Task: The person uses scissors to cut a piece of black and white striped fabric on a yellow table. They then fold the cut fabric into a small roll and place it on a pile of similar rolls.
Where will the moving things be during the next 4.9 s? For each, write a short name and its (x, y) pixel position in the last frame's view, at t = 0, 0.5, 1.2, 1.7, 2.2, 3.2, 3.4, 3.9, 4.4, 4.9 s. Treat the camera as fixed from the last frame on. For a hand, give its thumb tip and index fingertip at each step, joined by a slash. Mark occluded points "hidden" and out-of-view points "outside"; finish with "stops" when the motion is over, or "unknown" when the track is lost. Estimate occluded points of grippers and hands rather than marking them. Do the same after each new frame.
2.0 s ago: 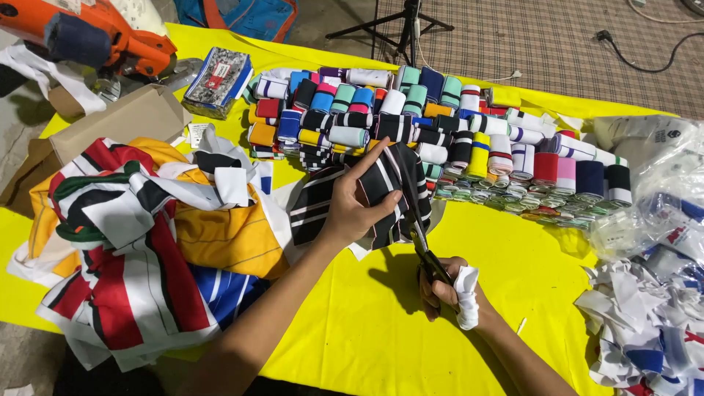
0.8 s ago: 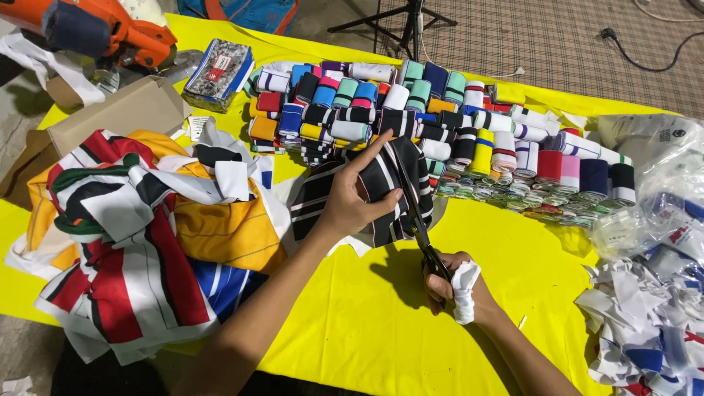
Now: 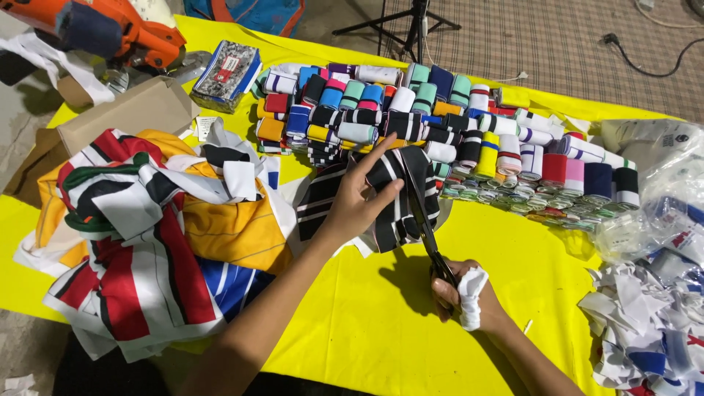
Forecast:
left hand: (399, 183)/(394, 136) (403, 200)/(401, 150) (405, 208)/(402, 147) (409, 213)/(402, 147) (410, 214)/(399, 148) (397, 188)/(395, 148) (400, 194)/(395, 145) (404, 204)/(402, 150) stops
right hand: (432, 281)/(438, 294) (442, 297)/(446, 309) (445, 298)/(446, 310) (443, 298)/(440, 306) (438, 293)/(441, 307) (434, 291)/(438, 304) (443, 299)/(446, 310) (438, 295)/(443, 306) (435, 292)/(440, 303) (432, 291)/(441, 305)

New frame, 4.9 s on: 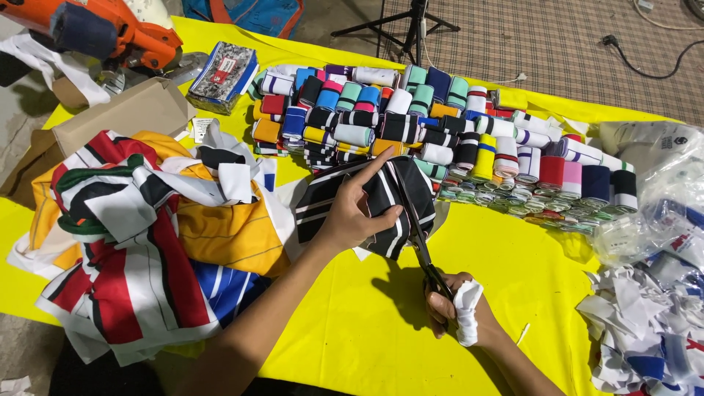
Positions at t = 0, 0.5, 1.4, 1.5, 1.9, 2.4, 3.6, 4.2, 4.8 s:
left hand: (400, 211)/(395, 151) (391, 191)/(386, 145) (397, 207)/(395, 152) (397, 207)/(398, 155) (397, 207)/(399, 156) (397, 208)/(398, 153) (392, 193)/(384, 147) (402, 203)/(396, 152) (401, 206)/(395, 151)
right hand: (429, 295)/(438, 309) (430, 295)/(441, 310) (440, 303)/(447, 316) (437, 300)/(439, 312) (430, 298)/(437, 312) (436, 300)/(435, 311) (443, 304)/(446, 315) (440, 300)/(439, 309) (434, 295)/(438, 307)

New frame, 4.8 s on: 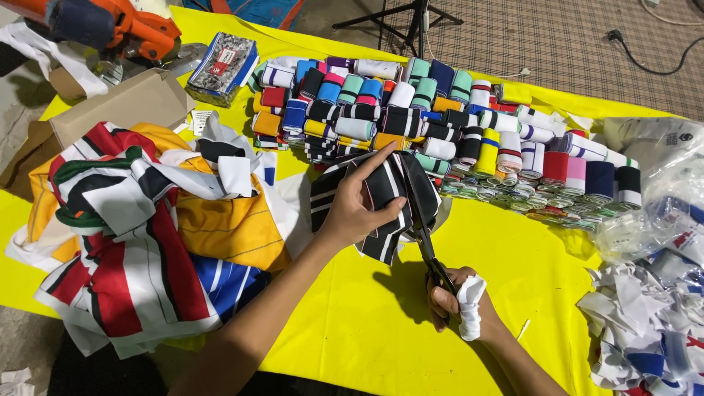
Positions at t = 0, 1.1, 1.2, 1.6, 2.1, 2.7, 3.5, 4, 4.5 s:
left hand: (402, 201)/(397, 145) (404, 204)/(399, 144) (404, 204)/(399, 143) (401, 200)/(398, 144) (395, 188)/(386, 138) (400, 199)/(396, 143) (402, 201)/(397, 141) (392, 184)/(382, 136) (402, 197)/(391, 140)

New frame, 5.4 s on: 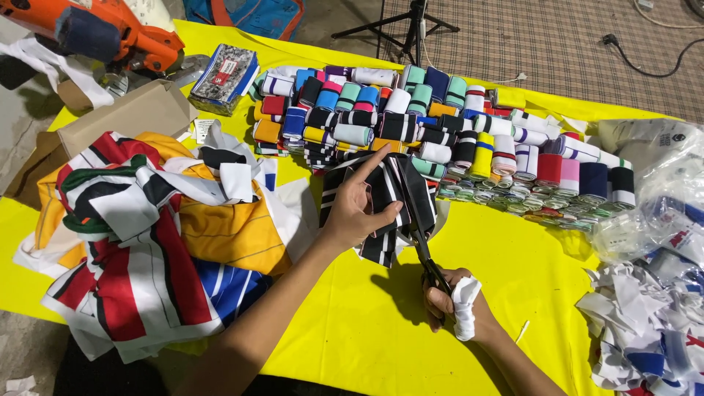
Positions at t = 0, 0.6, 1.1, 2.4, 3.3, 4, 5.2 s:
right hand: (429, 292)/(432, 302) (423, 287)/(442, 306) (429, 291)/(433, 304) (430, 289)/(445, 310) (433, 296)/(432, 304) (430, 291)/(442, 306) (434, 300)/(441, 309)

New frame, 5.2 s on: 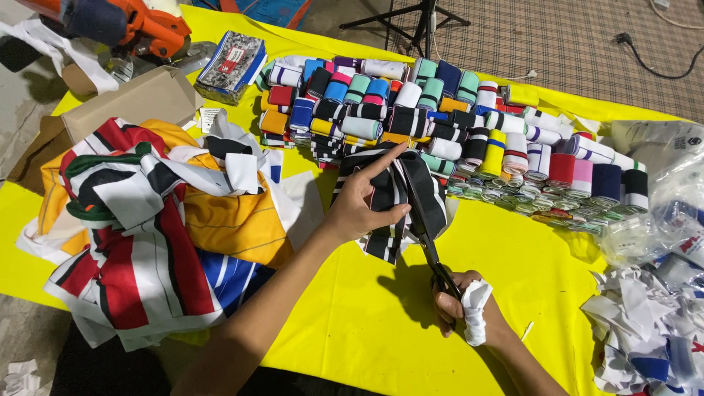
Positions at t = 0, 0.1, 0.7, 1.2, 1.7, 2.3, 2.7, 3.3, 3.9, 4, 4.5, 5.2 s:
left hand: (407, 205)/(407, 145) (407, 205)/(407, 145) (408, 204)/(405, 145) (403, 188)/(395, 146) (403, 188)/(378, 147) (393, 186)/(389, 168) (394, 186)/(383, 151) (396, 203)/(385, 155) (400, 207)/(387, 155) (400, 207)/(388, 156) (400, 206)/(384, 154) (405, 212)/(388, 154)
right hand: (439, 298)/(445, 308) (436, 295)/(445, 308) (431, 296)/(441, 306) (440, 293)/(444, 304) (445, 296)/(441, 302) (413, 290)/(432, 295) (427, 291)/(438, 303) (427, 300)/(437, 308) stops

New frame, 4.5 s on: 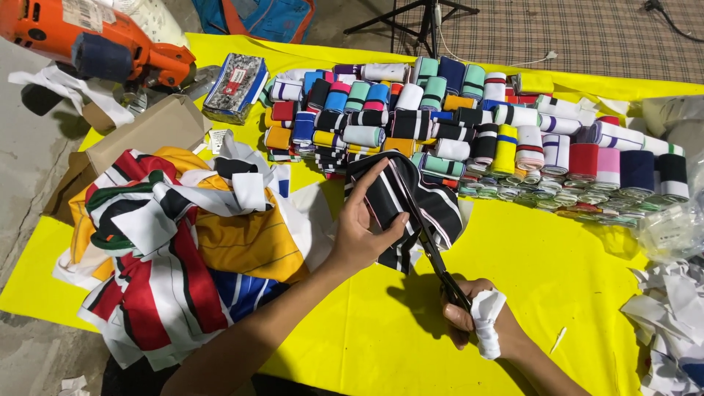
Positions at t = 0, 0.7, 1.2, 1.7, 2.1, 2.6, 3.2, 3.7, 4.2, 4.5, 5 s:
left hand: (405, 215)/(385, 163) (410, 221)/(389, 163) (412, 223)/(389, 163) (414, 227)/(389, 163) (414, 230)/(389, 164) (416, 230)/(386, 163) (398, 208)/(376, 160) (393, 202)/(354, 152) (408, 220)/(389, 158) stops
right hand: (440, 306)/(458, 320) (442, 310)/(454, 319) (442, 308)/(456, 320) (446, 309)/(454, 317) (443, 310)/(454, 320) (437, 308)/(453, 323) (451, 309)/(456, 316) (450, 305)/(455, 312) (452, 314)/(459, 318) (453, 313)/(458, 316) (446, 310)/(459, 315)

